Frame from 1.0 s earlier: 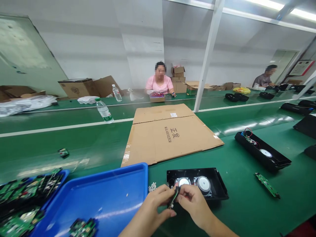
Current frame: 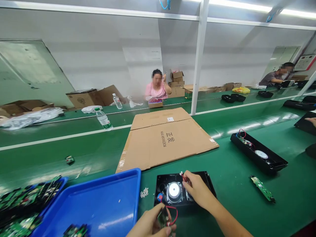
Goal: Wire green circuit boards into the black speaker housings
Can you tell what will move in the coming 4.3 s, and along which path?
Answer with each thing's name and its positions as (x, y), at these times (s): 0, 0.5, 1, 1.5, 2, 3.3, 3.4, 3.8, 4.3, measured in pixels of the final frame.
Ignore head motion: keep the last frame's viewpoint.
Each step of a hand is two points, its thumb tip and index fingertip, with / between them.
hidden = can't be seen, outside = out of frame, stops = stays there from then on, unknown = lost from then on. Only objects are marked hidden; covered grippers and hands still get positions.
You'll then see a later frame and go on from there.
small green circuit board: (163, 217) (170, 183) (167, 180) (169, 181) (173, 183) (176, 190) (176, 190) (171, 182) (167, 178)
left hand: (176, 222)/(175, 212) (175, 185)/(174, 182) (172, 183)/(174, 181) (174, 181)/(175, 178) (175, 185)/(179, 183) (173, 192)/(180, 193) (173, 192)/(181, 194) (171, 188)/(176, 181) (171, 180)/(172, 175)
right hand: (185, 183)/(184, 186) (184, 187)/(179, 189) (186, 198)/(179, 197) (184, 181)/(181, 184) (181, 189)/(179, 195) (181, 192)/(180, 194) (181, 192)/(180, 195) (185, 186)/(182, 180) (183, 181)/(181, 186)

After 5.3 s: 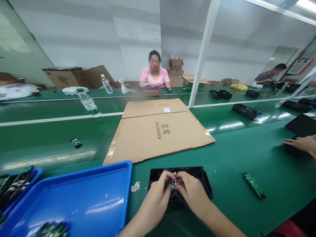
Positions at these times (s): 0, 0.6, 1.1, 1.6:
small green circuit board: (171, 182) (171, 184) (166, 180) (157, 177)
left hand: (171, 183)/(175, 182) (170, 186)/(176, 187) (167, 182)/(171, 180) (166, 176)/(157, 180)
right hand: (177, 183)/(175, 181) (177, 186)/(173, 188) (172, 199)/(170, 174) (180, 210)/(173, 172)

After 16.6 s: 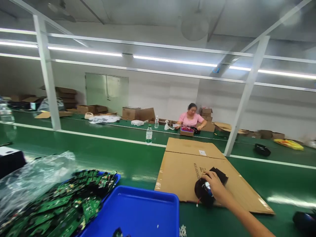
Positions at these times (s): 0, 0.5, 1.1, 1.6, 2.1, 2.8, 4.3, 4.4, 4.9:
small green circuit board: hidden hidden outside (204, 211) (207, 227) (212, 232) (204, 227) (197, 218) (248, 235)
black speaker housing: (211, 185) (229, 209) outside outside outside outside outside outside outside
right hand: (211, 185)/(202, 181) (219, 224)/(214, 209) (209, 226)/(204, 218) (231, 231)/(222, 236) outside outside (234, 234)/(228, 236) outside outside

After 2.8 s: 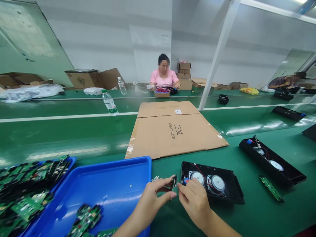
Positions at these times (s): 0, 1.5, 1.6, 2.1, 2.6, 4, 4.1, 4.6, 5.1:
small green circuit board: (173, 184) (166, 182) (160, 177) (203, 176) (193, 171) (188, 169) (187, 168) (190, 170) (193, 174)
left hand: (176, 193)/(178, 180) (167, 183)/(169, 180) (161, 182)/(162, 172) (209, 174)/(198, 170) (196, 174)/(195, 171) unknown
right hand: (181, 186)/(177, 189) (190, 181)/(186, 183) (208, 175)/(205, 180) (211, 179)/(204, 181) (209, 184)/(202, 184) (198, 176)/(195, 179) (200, 175)/(195, 178) (197, 178)/(199, 187) (198, 181)/(199, 188)

